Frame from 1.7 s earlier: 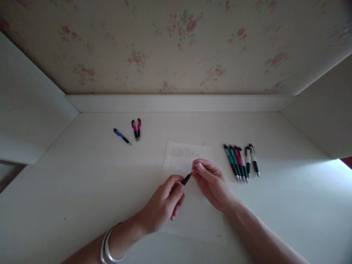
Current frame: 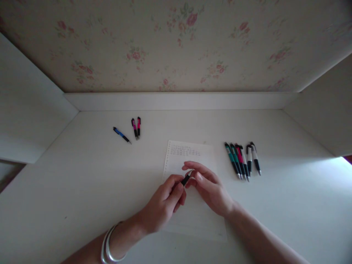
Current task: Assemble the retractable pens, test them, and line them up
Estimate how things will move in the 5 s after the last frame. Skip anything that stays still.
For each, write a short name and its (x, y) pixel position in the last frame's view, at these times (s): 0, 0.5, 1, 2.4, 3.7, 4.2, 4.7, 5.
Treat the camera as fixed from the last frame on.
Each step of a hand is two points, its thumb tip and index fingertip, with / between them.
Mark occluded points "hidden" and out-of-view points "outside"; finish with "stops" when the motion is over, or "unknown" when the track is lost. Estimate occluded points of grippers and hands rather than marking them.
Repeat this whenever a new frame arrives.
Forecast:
pink pen with black grip: (184, 182) (184, 183) (184, 182) (197, 179) (196, 179) (196, 187) (200, 178) (225, 155)
left hand: (184, 183)/(188, 188) (185, 184)/(188, 187) (184, 183)/(188, 188) (192, 205)/(198, 189) (196, 201)/(195, 187) (196, 216)/(205, 207) (192, 213)/(200, 191) (184, 202)/(196, 186)
right hand: (194, 174)/(187, 168) (192, 177)/(190, 177) (193, 174)/(186, 173) (209, 158)/(206, 162) (207, 158)/(202, 154) (199, 165)/(195, 164) (199, 166)/(200, 159) (208, 147)/(210, 147)

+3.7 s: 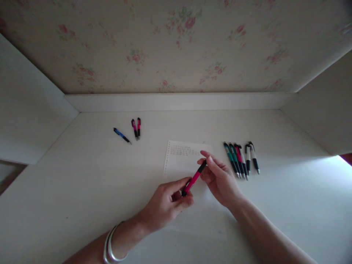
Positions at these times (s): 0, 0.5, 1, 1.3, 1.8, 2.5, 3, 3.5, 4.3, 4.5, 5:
pink pen with black grip: (195, 178) (195, 185) (199, 176) (223, 152) (209, 147) (203, 147) (204, 147) (204, 147) (195, 182) (195, 181) (193, 186)
sheet of lined paper: (191, 188) (191, 188) (191, 188) (191, 188) (195, 184) (195, 181) (195, 181) (195, 181) (195, 181) (195, 184) (196, 184)
left hand: (196, 200)/(194, 186) (195, 214)/(205, 205) (192, 211)/(200, 189) (184, 201)/(196, 185) (197, 216)/(200, 194) (198, 215)/(199, 193) (198, 215)/(199, 194) (197, 215)/(199, 193) (203, 214)/(202, 193) (205, 216)/(201, 197) (203, 215)/(200, 200)
right hand: (207, 157)/(202, 154) (198, 164)/(195, 164) (198, 165)/(199, 158) (207, 147)/(209, 147) (194, 142)/(189, 145) (192, 147)/(191, 153) (193, 147)/(193, 153) (194, 147)/(194, 153) (196, 177)/(192, 168) (194, 176)/(191, 167) (199, 182)/(187, 175)

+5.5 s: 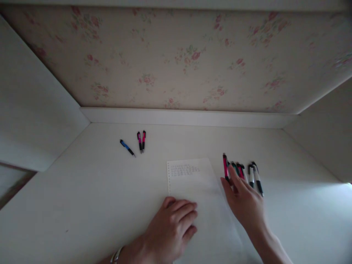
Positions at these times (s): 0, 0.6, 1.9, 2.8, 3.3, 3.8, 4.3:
pink pen with black grip: (225, 168) (232, 180) stops
blue pen body: (128, 147) (128, 147) (195, 198) (189, 195) (186, 197) (185, 195) (189, 209)
black rubber grip sleeve: hidden hidden (200, 191) (196, 188) (195, 194) (197, 193) (199, 204)
left hand: (201, 229)/(202, 218) (136, 161)/(146, 156) (190, 200)/(192, 197) (188, 196)/(189, 196) (186, 199)/(181, 190) (185, 199)/(179, 191) (191, 210)/(193, 205)
right hand: (225, 179)/(227, 167) (211, 190)/(206, 186) (205, 190)/(203, 174) (198, 196)/(198, 197) (201, 193)/(200, 207) (203, 194)/(197, 197) (206, 194)/(217, 214)

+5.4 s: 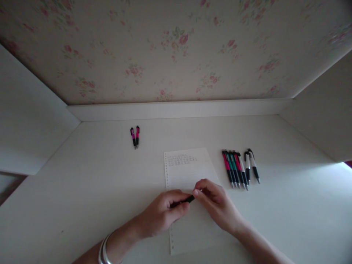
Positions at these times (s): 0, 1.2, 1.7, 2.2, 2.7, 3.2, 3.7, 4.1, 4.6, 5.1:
blue pen body: (180, 202) (178, 204) (174, 200) (175, 198) (175, 198) (182, 200) (190, 204) (188, 215) (185, 212) (184, 212)
silver pen tip cone: (198, 193) (203, 180) (190, 184) stops
black rubber grip sleeve: (190, 199) (187, 193) (182, 184) (190, 182) (197, 176) (194, 178) stops
black pen front barrel: hidden hidden hidden (185, 189) (186, 186) (193, 190) (199, 193) (199, 197) (194, 191) (194, 191)
left hand: (192, 205)/(194, 210) (184, 191)/(185, 202) (180, 184)/(183, 190) (184, 187)/(185, 197) (182, 188)/(184, 198) (192, 202)/(192, 203) (192, 204)/(194, 220) (190, 203)/(193, 221) (189, 199)/(194, 212) (189, 200)/(193, 213)
right hand: (194, 192)/(196, 194) (202, 181)/(199, 180) (195, 190)/(187, 187) (195, 196)/(183, 185) (197, 184)/(191, 181) (191, 190)/(195, 206) (192, 192)/(193, 206) (196, 194)/(192, 207) (196, 190)/(193, 174) (196, 194)/(195, 173)

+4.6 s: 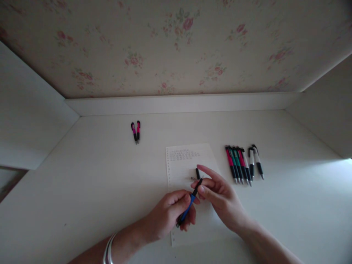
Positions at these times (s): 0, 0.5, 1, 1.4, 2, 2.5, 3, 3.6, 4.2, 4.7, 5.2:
black pen front barrel: (197, 186) (197, 187) (197, 185) (199, 186) (198, 185) (199, 186) (199, 186) (203, 182) (221, 168) (203, 171) (200, 172)
thin ink refill: hidden hidden hidden hidden hidden hidden hidden (196, 194) (201, 188) (200, 187) (196, 188)
left hand: (193, 194)/(197, 207) (193, 195)/(196, 208) (192, 195)/(195, 209) (194, 195)/(194, 211) (193, 196)/(194, 212) (193, 196)/(194, 215) (192, 197)/(194, 215) (194, 198)/(202, 199) (194, 199)/(201, 198) (194, 196)/(200, 198) (192, 193)/(199, 195)
right hand: (199, 186)/(197, 170) (200, 190)/(198, 169) (200, 188)/(197, 169) (200, 189)/(197, 168) (199, 190)/(197, 172) (200, 191)/(196, 171) (199, 193)/(198, 170) (205, 186)/(205, 165) (219, 169)/(222, 158) (206, 174)/(203, 172) (203, 194)/(192, 181)

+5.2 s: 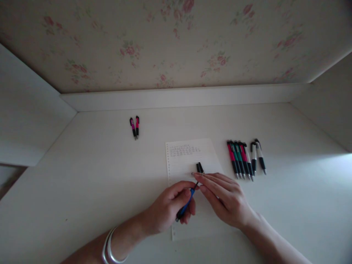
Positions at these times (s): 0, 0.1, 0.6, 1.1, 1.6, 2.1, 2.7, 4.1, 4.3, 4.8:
blue pen body: (185, 206) (186, 205) (186, 206) (186, 205) (186, 205) (187, 205) (202, 172) (187, 174) stops
thin ink refill: (196, 185) (199, 183) (200, 181) (196, 184) (215, 168) (210, 166) (210, 166) (207, 175) stops
left hand: (193, 189)/(199, 191) (194, 190)/(199, 194) (194, 189)/(198, 194) (194, 190)/(200, 192) (194, 190)/(198, 192) (194, 190)/(197, 189) (176, 175)/(191, 177) (186, 187)/(187, 173) (189, 192)/(186, 182) (195, 213)/(186, 218)
right hand: (204, 189)/(193, 177) (210, 182)/(200, 170) (207, 171)/(202, 172) (206, 193)/(195, 183) (216, 165)/(210, 164) (197, 188)/(191, 185) (208, 169)/(206, 173) (208, 169)/(204, 165) (217, 163)/(215, 164) (213, 170)/(230, 188)

